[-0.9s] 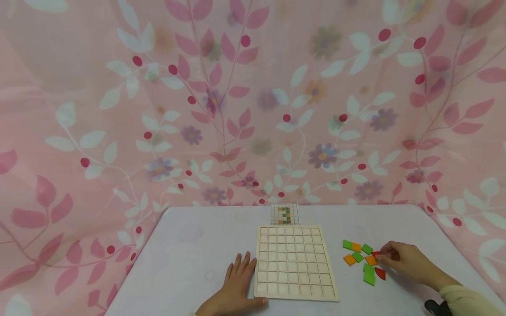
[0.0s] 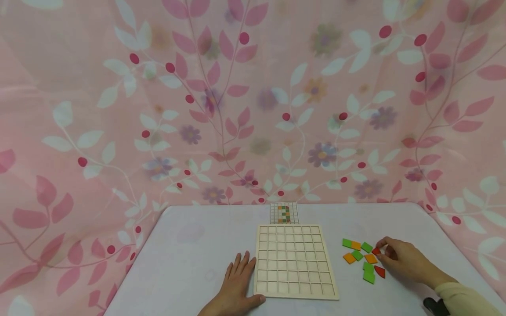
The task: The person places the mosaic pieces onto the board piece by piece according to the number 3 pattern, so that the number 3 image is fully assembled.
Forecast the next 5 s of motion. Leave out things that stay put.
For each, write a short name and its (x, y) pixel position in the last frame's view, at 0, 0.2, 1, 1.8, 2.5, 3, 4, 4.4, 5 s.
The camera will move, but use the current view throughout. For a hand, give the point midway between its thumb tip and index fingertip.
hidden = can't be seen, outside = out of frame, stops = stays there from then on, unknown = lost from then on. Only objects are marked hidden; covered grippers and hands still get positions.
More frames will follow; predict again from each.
red quarter-circle mosaic piece: (376, 252) (378, 252) (380, 248) (358, 234) (333, 230) (318, 229) (299, 236) stops
right hand: (377, 256) (377, 256) (379, 252) (358, 239) (332, 234) (316, 232) (297, 237) stops

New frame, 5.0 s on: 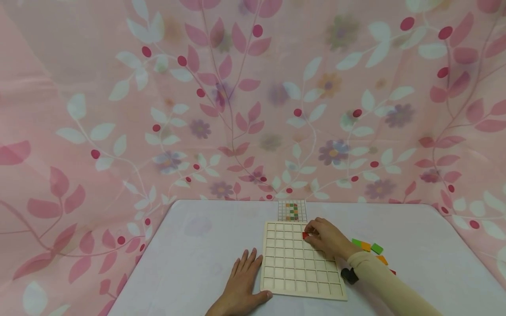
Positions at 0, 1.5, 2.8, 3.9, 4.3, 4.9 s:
green square mosaic piece: (357, 242) (357, 242) (357, 242) (355, 241) (352, 239) (341, 234)
right hand: (305, 237) (323, 232) (360, 248) (359, 245) (355, 243) (343, 238)

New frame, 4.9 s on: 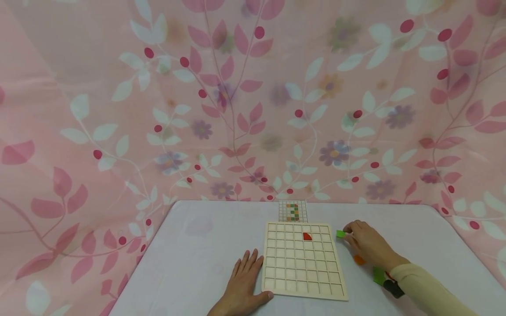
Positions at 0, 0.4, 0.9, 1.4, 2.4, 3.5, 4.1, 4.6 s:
green square mosaic piece: (342, 234) (325, 234) (315, 233) (306, 234) (300, 235) stops
right hand: (344, 238) (329, 236) (318, 236) (308, 236) (302, 236) stops

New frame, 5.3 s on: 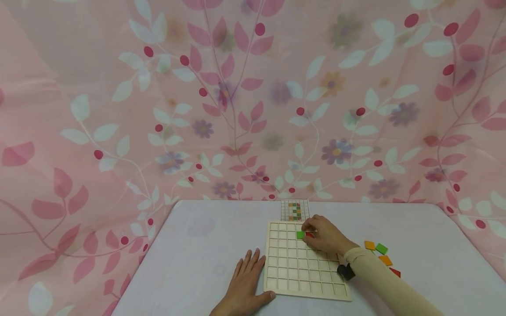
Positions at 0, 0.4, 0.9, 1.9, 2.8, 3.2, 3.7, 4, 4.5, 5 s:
orange square mosaic piece: (370, 246) (370, 246) (370, 246) (370, 246) (369, 245) (368, 243) (368, 240) (361, 238) (342, 231) (321, 232)
right hand: (302, 237) (316, 230) (346, 234) (375, 250) (373, 249) (372, 248) (372, 245) (366, 243) (346, 234) (325, 233)

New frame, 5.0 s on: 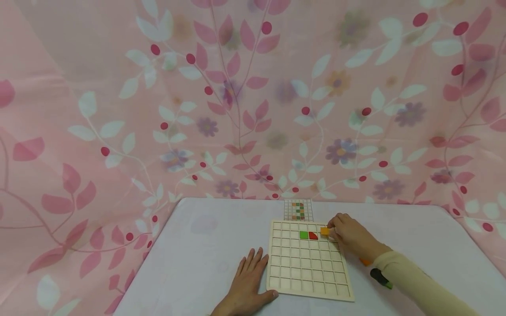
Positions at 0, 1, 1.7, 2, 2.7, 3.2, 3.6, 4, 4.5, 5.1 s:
orange square mosaic piece: (325, 232) (300, 231) (295, 234) stops
right hand: (329, 233) (304, 235) (297, 237) (297, 236) (296, 236) (296, 238) (295, 235) (296, 236) (296, 235) (317, 233)

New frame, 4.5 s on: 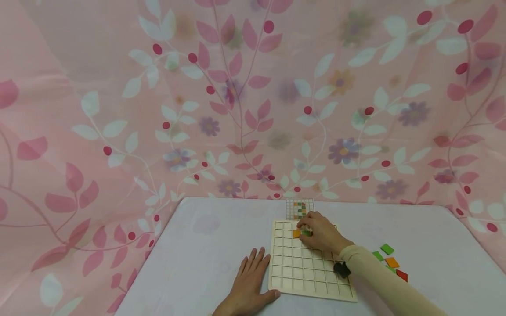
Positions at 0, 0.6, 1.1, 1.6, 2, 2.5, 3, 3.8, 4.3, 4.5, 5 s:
green square mosaic piece: hidden hidden hidden hidden (389, 250) (389, 250) (388, 250) (388, 247) (378, 242) (373, 239) (354, 238)
right hand: (298, 235) (319, 233) (348, 237) (372, 247) (378, 252) (382, 254) (391, 254) (393, 252) (383, 246) (378, 244) (358, 243)

